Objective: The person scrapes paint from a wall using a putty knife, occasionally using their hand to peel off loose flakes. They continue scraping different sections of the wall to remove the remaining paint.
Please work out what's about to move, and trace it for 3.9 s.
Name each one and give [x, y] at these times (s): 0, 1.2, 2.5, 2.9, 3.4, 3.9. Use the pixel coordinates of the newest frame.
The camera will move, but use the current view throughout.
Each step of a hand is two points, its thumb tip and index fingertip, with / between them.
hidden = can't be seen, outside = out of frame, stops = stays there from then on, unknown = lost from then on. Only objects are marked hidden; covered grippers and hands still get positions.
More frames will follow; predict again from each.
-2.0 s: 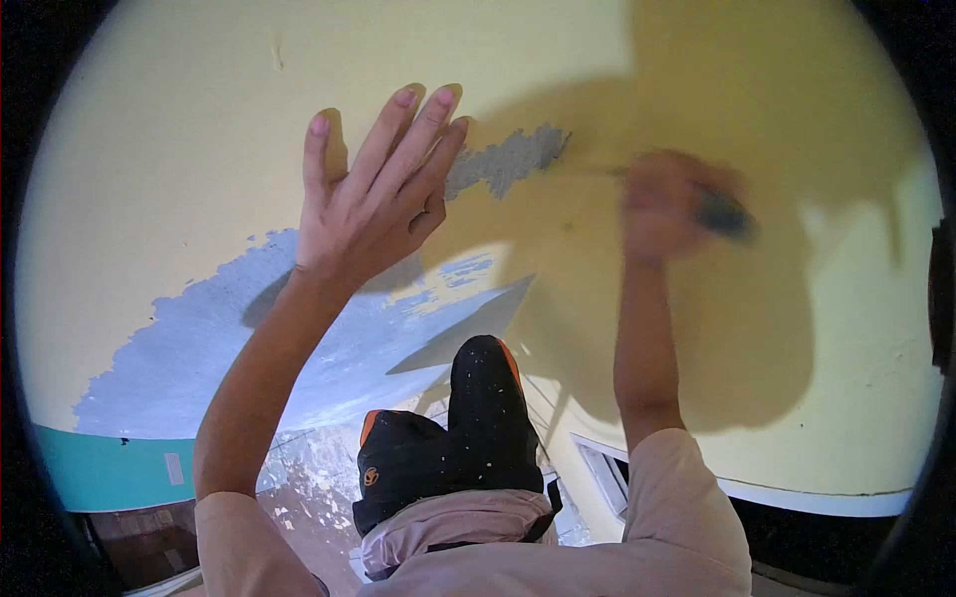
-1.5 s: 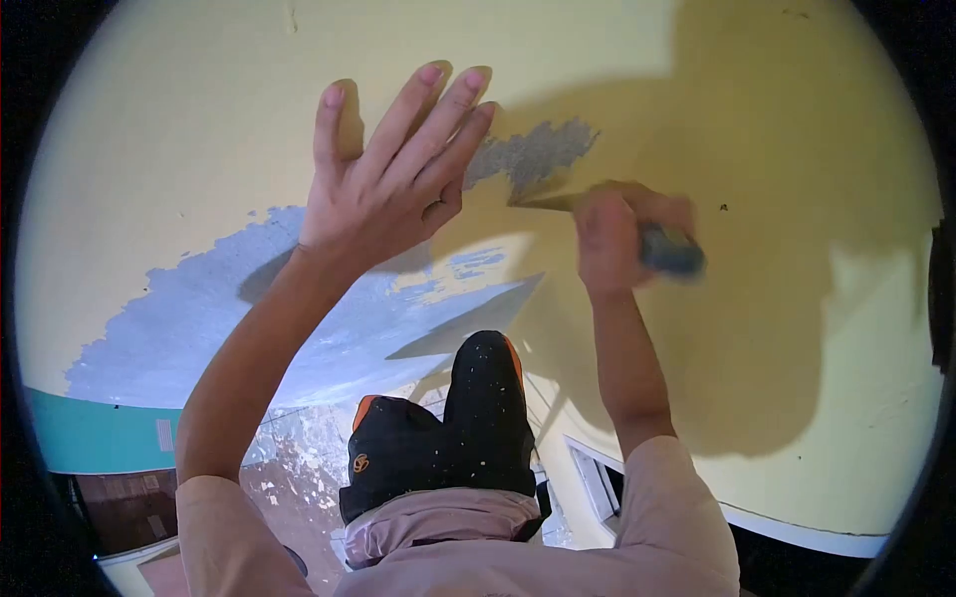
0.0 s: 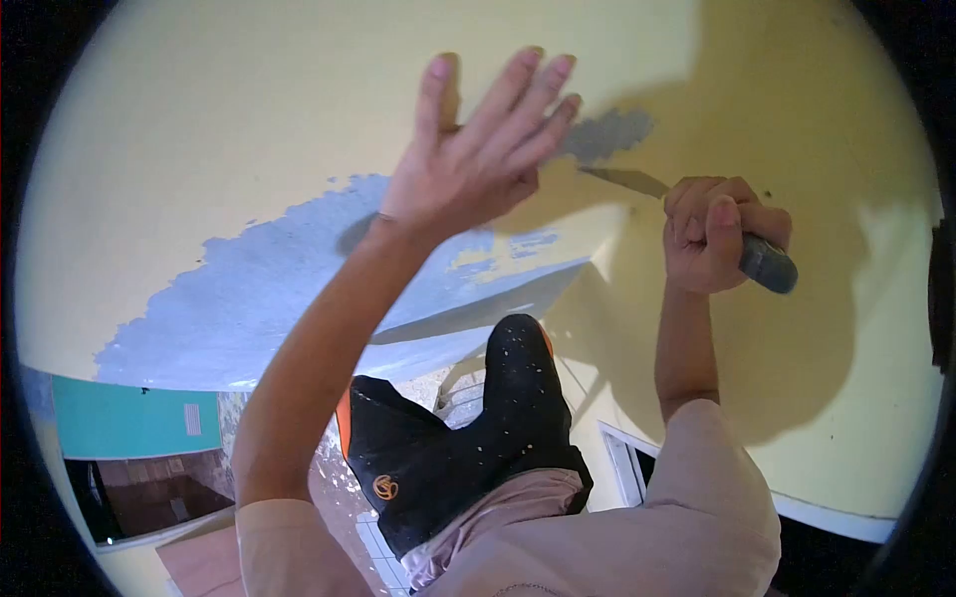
putty knife with gray and yellow handle: [699, 216] [614, 430] [597, 440] [578, 439] [582, 445] [731, 337]
right hand: [697, 201]/[712, 215] [616, 401]/[631, 413] [609, 410]/[621, 425] [583, 409]/[600, 423] [586, 415]/[599, 429] [757, 314]/[765, 334]

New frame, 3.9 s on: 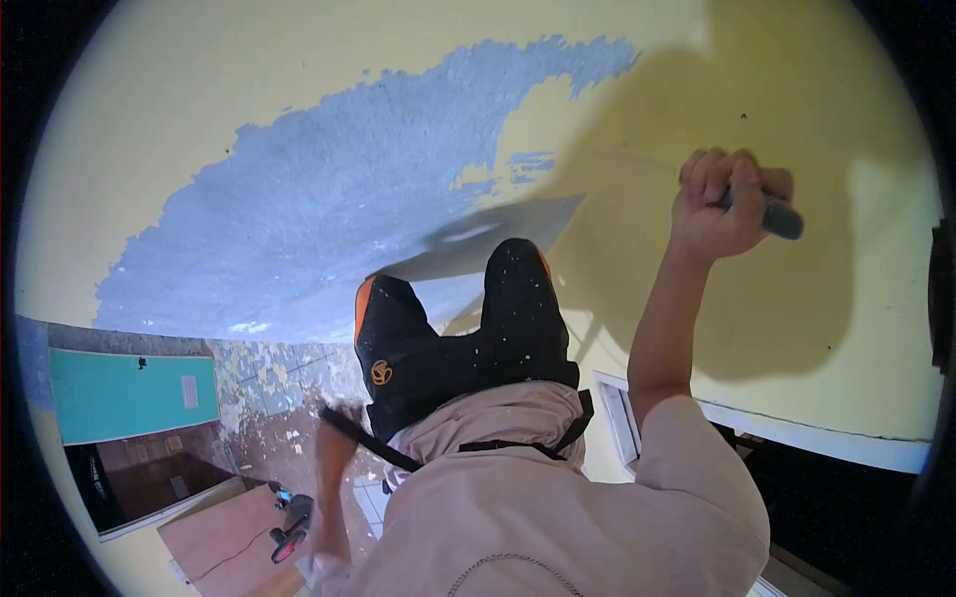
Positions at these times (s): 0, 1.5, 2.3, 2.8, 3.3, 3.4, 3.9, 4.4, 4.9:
putty knife with gray and yellow handle: [714, 190] [629, 106] [614, 105] [627, 111] [638, 102] [695, 113] [675, 118] [684, 120] [661, 117]
left hand: [362, 424]/[358, 425] [462, 118]/[488, 86] [461, 118]/[486, 84] [461, 118]/[487, 81] [463, 121]/[489, 84] [459, 110]/[485, 74] stops
right hand: [732, 165]/[744, 190] [654, 117]/[672, 131] [616, 108]/[634, 124] [626, 103]/[634, 108] [642, 86]/[650, 112] [702, 120]/[715, 137] [653, 124]/[668, 115] [699, 130]/[698, 136] [664, 116]/[668, 126]

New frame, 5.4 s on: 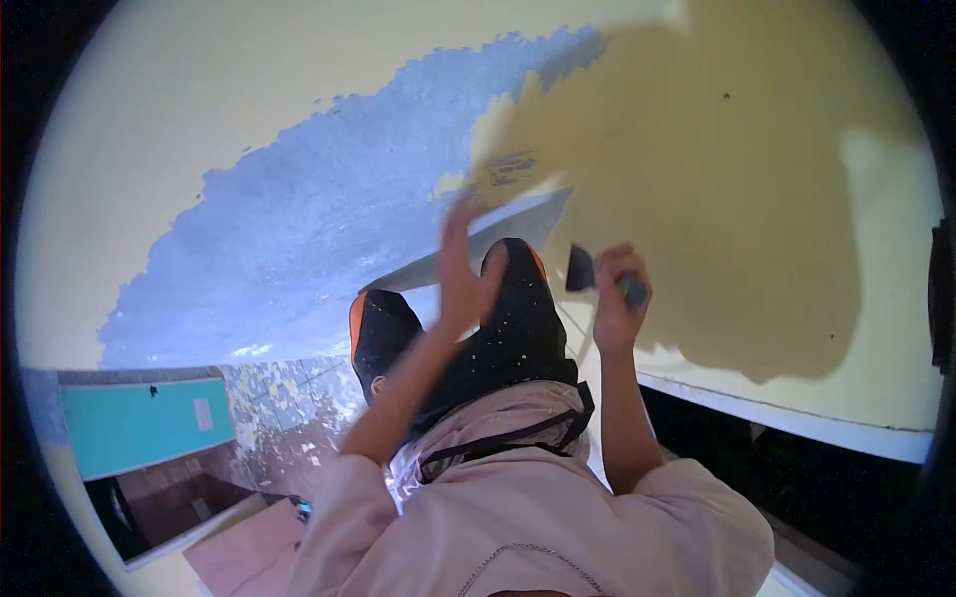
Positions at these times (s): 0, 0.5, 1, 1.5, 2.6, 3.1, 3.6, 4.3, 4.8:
putty knife with gray and yellow handle: [606, 276] [526, 309] [480, 305] [476, 245] [470, 294] [595, 355] hidden hidden [603, 425]
left hand: [498, 250]/[481, 210] [523, 272]/[543, 282] [468, 281]/[480, 283] [466, 237]/[490, 243] [457, 306]/[465, 301] [259, 271]/[262, 245] [328, 176]/[339, 169] [319, 173]/[337, 166] [329, 174]/[343, 173]
right hand: [592, 275]/[608, 279] [503, 348]/[519, 331] [484, 321]/[495, 311] [473, 273]/[476, 253] [471, 309]/[475, 290] [590, 388]/[597, 380] [589, 452]/[595, 450] [595, 441]/[602, 441] [596, 420]/[602, 421]

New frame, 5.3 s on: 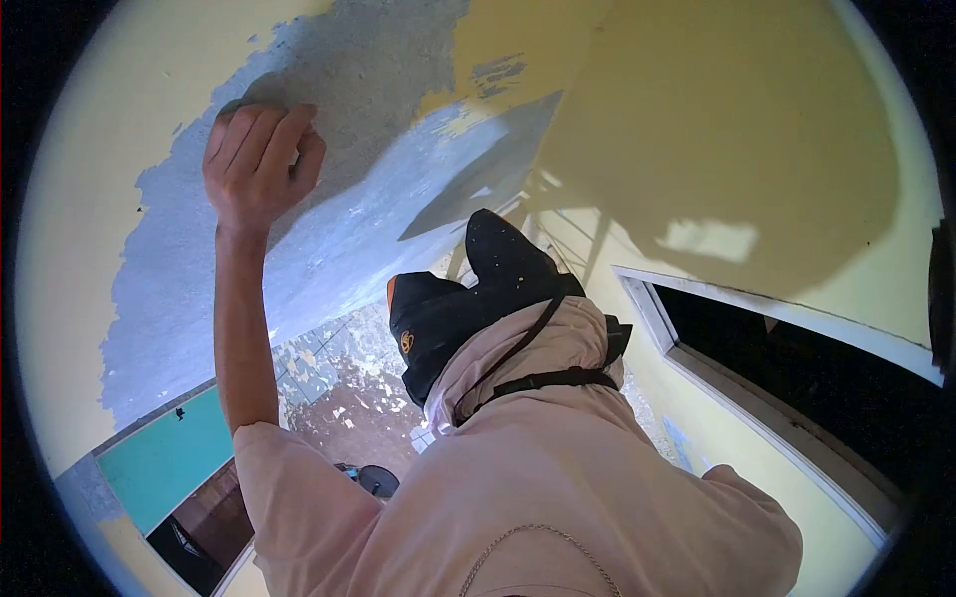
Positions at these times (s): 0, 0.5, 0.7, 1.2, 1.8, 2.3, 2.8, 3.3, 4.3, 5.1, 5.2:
putty knife with gray and yellow handle: [631, 344] [627, 354] [625, 357] [626, 364] [624, 364] [624, 366] [630, 364] [632, 361] [630, 359] [516, 198] [468, 188]
left hand: [296, 120]/[307, 113] [317, 127]/[333, 119] [327, 125]/[339, 118] [390, 104]/[370, 112] [378, 102]/[351, 115] [375, 148]/[347, 162] [374, 154]/[330, 173] [438, 177]/[426, 187] [514, 167]/[514, 174] [496, 152]/[520, 178] [468, 146]/[486, 166]
right hand: [629, 351]/[634, 353] [608, 366]/[613, 371] [608, 360]/[611, 372] [620, 363]/[617, 373] [620, 363]/[617, 373] [619, 364]/[615, 375] [622, 367]/[619, 376] [622, 362]/[620, 371] [623, 361]/[628, 367] [511, 214]/[520, 197] [470, 201]/[478, 184]

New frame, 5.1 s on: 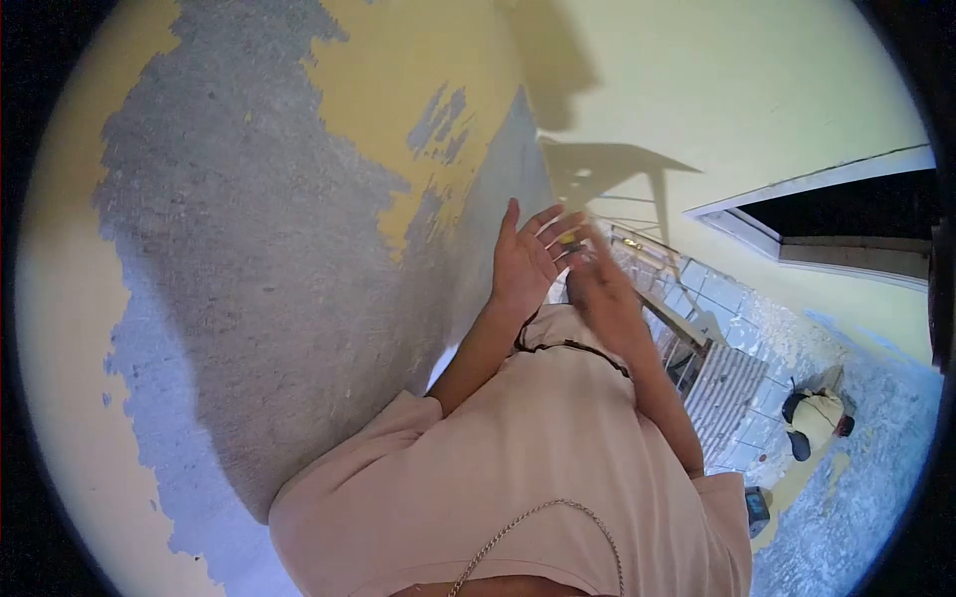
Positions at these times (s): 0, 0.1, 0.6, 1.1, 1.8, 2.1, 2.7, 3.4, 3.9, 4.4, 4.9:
putty knife with gray and yellow handle: [575, 246] [515, 267] [496, 232] [497, 235] [490, 266] [495, 269] [496, 280] [484, 287] [483, 285] [484, 261] [476, 274]
left hand: [515, 206]/[561, 215] [480, 219]/[516, 228] [482, 206]/[498, 221] [477, 199]/[493, 217] [470, 224]/[486, 240] [475, 225]/[491, 241] [467, 246]/[486, 263] [468, 250]/[481, 262] [464, 246]/[477, 260] [465, 237]/[480, 251] [452, 240]/[467, 255]
right hand: [583, 270]/[579, 241] [527, 284]/[522, 255] [515, 253]/[513, 236] [527, 250]/[521, 243] [513, 283]/[510, 267] [521, 285]/[516, 273] [514, 307]/[511, 292] [512, 307]/[505, 291] [509, 309]/[504, 289] [501, 296]/[496, 270] [496, 324]/[494, 301]

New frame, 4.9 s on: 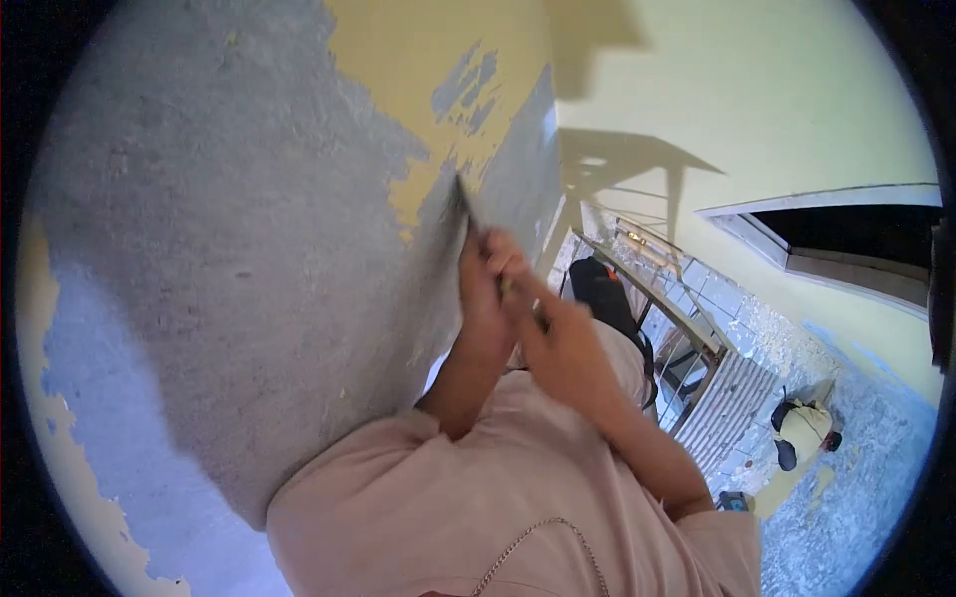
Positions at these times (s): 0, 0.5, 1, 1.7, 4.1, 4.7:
putty knife with gray and yellow handle: [494, 261] [485, 293] [497, 264] [514, 265] outside outside
left hand: [467, 220]/[484, 238] [458, 242]/[479, 261] [460, 232]/[486, 249] [471, 199]/[503, 220] [497, 158]/[507, 170] [514, 156]/[523, 167]
right hand: [516, 320]/[513, 292] [521, 324]/[511, 295] [530, 315]/[522, 292] [546, 338]/[546, 278] unknown

